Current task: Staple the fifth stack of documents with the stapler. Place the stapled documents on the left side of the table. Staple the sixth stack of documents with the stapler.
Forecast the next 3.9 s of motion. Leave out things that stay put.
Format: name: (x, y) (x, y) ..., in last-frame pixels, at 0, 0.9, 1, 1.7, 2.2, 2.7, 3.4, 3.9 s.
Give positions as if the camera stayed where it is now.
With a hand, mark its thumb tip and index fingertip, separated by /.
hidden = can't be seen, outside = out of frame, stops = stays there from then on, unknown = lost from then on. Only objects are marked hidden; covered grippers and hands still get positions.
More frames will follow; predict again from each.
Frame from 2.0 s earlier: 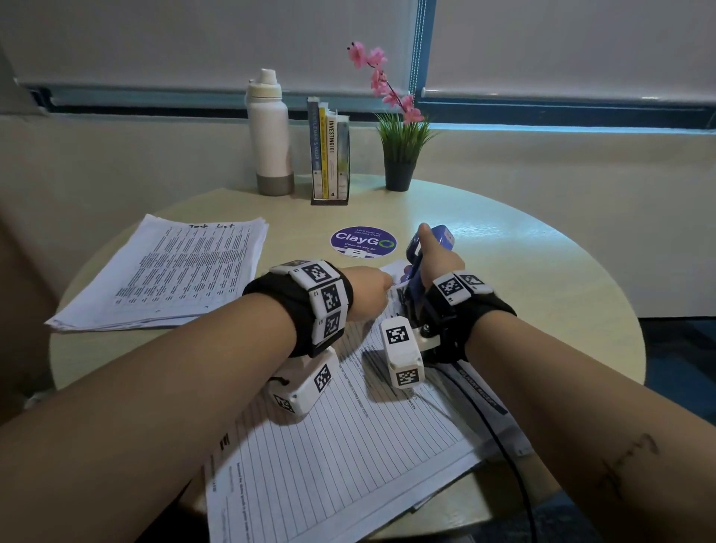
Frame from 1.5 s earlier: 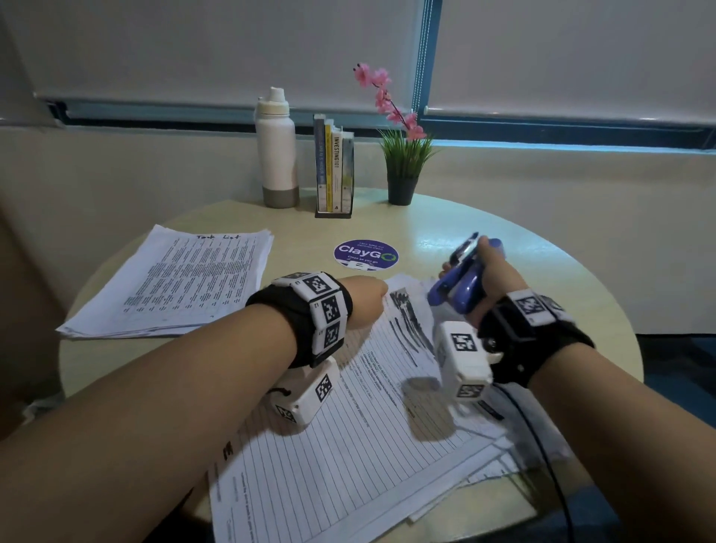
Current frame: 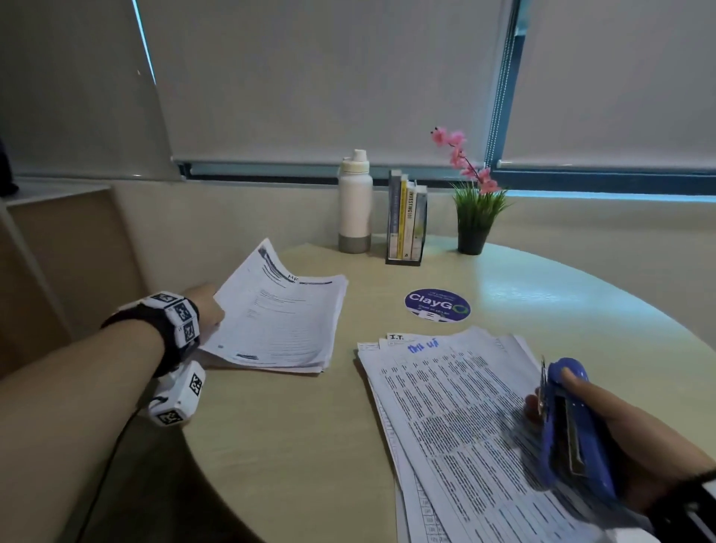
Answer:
blue stapler: (571, 428) (473, 383) (459, 389) (435, 378) (498, 383) (522, 398) (482, 376) (529, 324)
left hand: (215, 316)/(215, 309) (431, 423)/(397, 376) (431, 426)/(395, 378) (426, 430)/(404, 379) (429, 424)/(416, 364) (473, 440)/(433, 396) (462, 432)/(447, 373) (509, 369)/(473, 326)
right hand: (566, 388)/(535, 422) (447, 372)/(459, 371) (434, 368)/(458, 379) (429, 369)/(432, 371) (473, 355)/(498, 363) (506, 377)/(503, 352) (461, 366)/(457, 348) (524, 321)/(520, 275)

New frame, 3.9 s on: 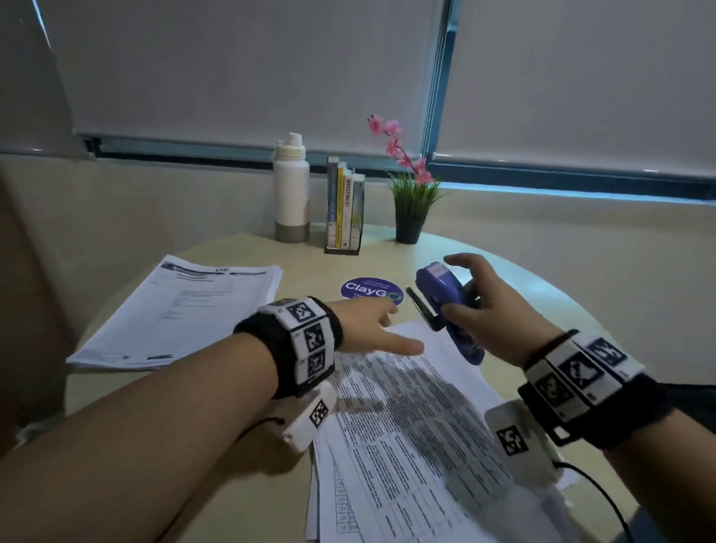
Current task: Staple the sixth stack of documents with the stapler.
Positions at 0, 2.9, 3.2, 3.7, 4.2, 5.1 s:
blue stapler: (447, 308) hidden (483, 377) (487, 369) (546, 289) (551, 281)
document stack labeled Task List in blue: (425, 437) (425, 437) (425, 437) (422, 411) (467, 278) (483, 272)

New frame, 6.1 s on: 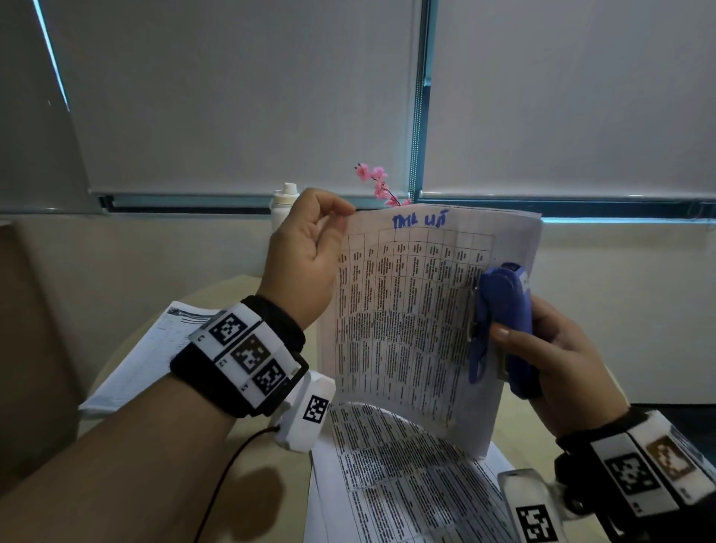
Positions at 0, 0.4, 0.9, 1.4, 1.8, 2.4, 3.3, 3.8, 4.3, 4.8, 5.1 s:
blue stapler: (506, 325) (517, 330) (503, 214) (453, 349) (434, 395) (421, 403) (438, 380) (430, 380) (442, 323) (437, 317) (432, 314)
document stack labeled Task List in blue: (414, 319) (418, 339) (414, 339) (366, 443) (367, 481) (357, 483) (359, 475) (360, 476) (354, 482) (350, 491) (347, 493)
left hand: (343, 209)/(352, 210) (344, 220)/(354, 216) (405, 185)/(424, 179) (389, 330)/(388, 316) (381, 375)/(377, 370) (381, 361)/(376, 359) (374, 383)/(378, 371) (386, 359)/(379, 358) (383, 366)/(374, 365) (392, 370)/(380, 367) (390, 367)/(378, 367)
right hand: (487, 339)/(479, 301) (517, 347)/(488, 300) (478, 246)/(466, 197) (427, 341)/(436, 352) (415, 398)/(411, 388) (406, 403)/(390, 382) (424, 379)/(413, 373) (413, 380)/(410, 375) (422, 304)/(428, 309) (425, 293)/(422, 312) (420, 291)/(417, 313)

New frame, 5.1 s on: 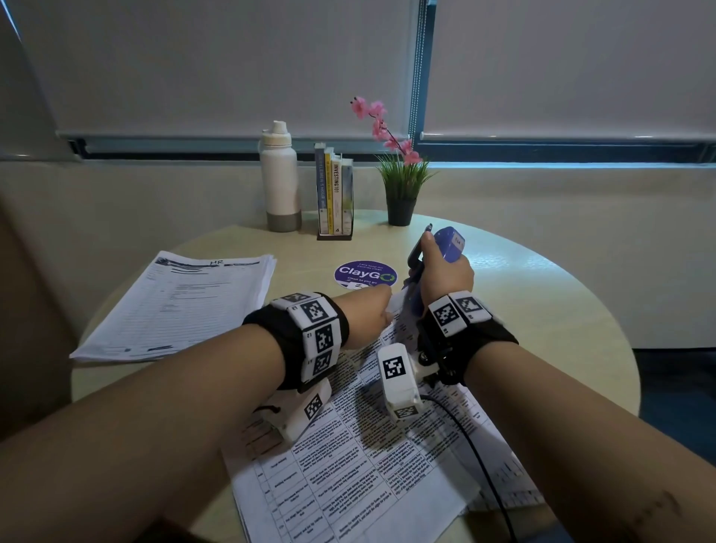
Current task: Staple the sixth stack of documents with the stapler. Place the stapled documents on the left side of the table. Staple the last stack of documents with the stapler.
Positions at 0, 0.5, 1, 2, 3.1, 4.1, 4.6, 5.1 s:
blue stapler: (435, 257) (433, 249) (432, 246) (472, 305) (466, 366) (428, 348) (416, 345) (400, 301)
document stack labeled Task List in blue: (349, 431) (347, 435) (349, 434) (393, 266) (211, 301) (181, 304) stops
left hand: (392, 311)/(379, 312) (382, 295)/(375, 311) (385, 300)/(379, 313) (328, 310)/(339, 281) (194, 304)/(198, 270) (388, 391)/(354, 359) (396, 413)/(358, 370) (397, 413)/(375, 362)
right hand: (424, 232)/(419, 257) (424, 223)/(420, 249) (421, 217)/(412, 249) (470, 261)/(441, 291) (438, 331)/(430, 361) (396, 330)/(417, 337) (395, 327)/(411, 333) (386, 291)/(402, 303)

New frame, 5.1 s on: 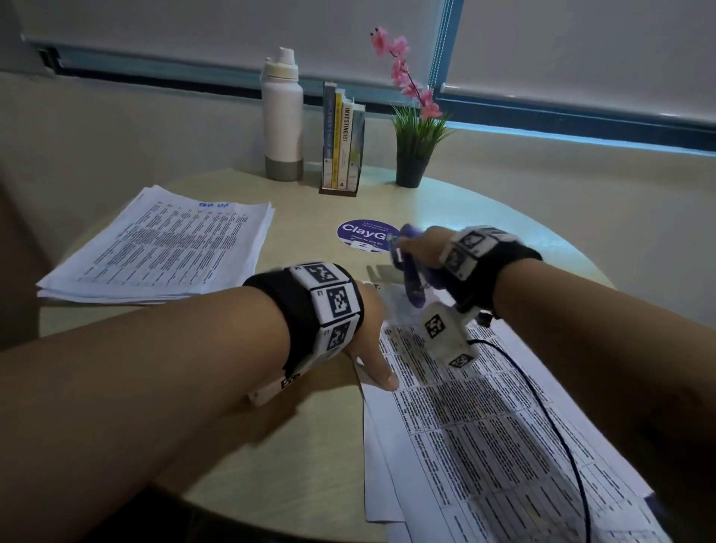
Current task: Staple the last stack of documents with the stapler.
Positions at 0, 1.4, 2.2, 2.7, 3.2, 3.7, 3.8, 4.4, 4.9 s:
blue stapler: (412, 264) (445, 272) (523, 256) hidden hidden hidden hidden hidden (518, 321)
document stack labeled ADMIN: (492, 425) (492, 425) (492, 425) (492, 425) (492, 425) (492, 425) (492, 425) (492, 425) (480, 396)
left hand: (401, 381)/(379, 326) (440, 394)/(425, 304) (488, 267)/(488, 256) unknown
right hand: (397, 252)/(415, 266) (434, 257)/(445, 262) (501, 268)/(504, 189) unknown

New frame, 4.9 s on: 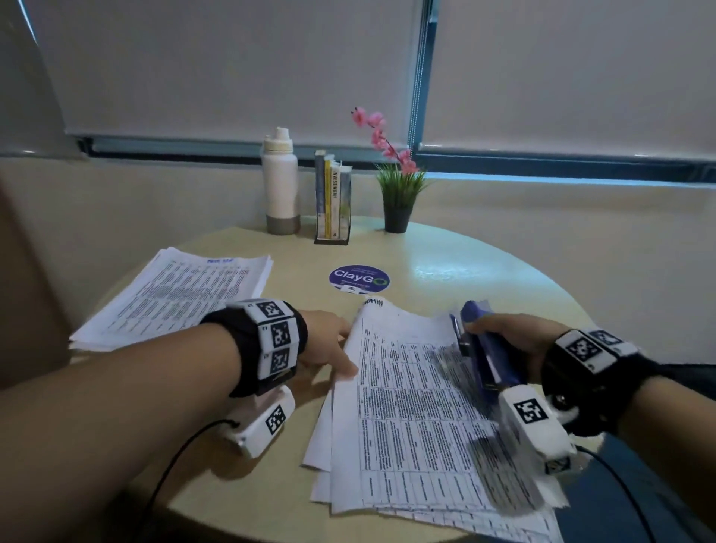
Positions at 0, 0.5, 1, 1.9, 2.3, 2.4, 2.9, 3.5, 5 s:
blue stapler: (483, 349) (526, 206) (474, 290) (485, 284) (483, 282) (478, 282) (468, 303) (488, 276) (481, 271)
document stack labeled ADMIN: (425, 409) (415, 215) (402, 276) (381, 281) (381, 249) (379, 273) stops
left hand: (355, 370)/(351, 352) (336, 184)/(330, 152) (330, 231)/(322, 177) (317, 211)/(296, 178) (327, 214)/(307, 176) (321, 213)/(298, 170) (316, 224)/(319, 204) (313, 210)/(308, 172) (313, 225)/(306, 195)
right hand: (468, 332)/(473, 344) (490, 203)/(505, 183) (443, 283)/(451, 260) (447, 288)/(456, 243) (453, 288)/(455, 237) (451, 288)/(455, 233) (441, 309)/(442, 260) (458, 286)/(454, 231) (456, 267)/(446, 232)

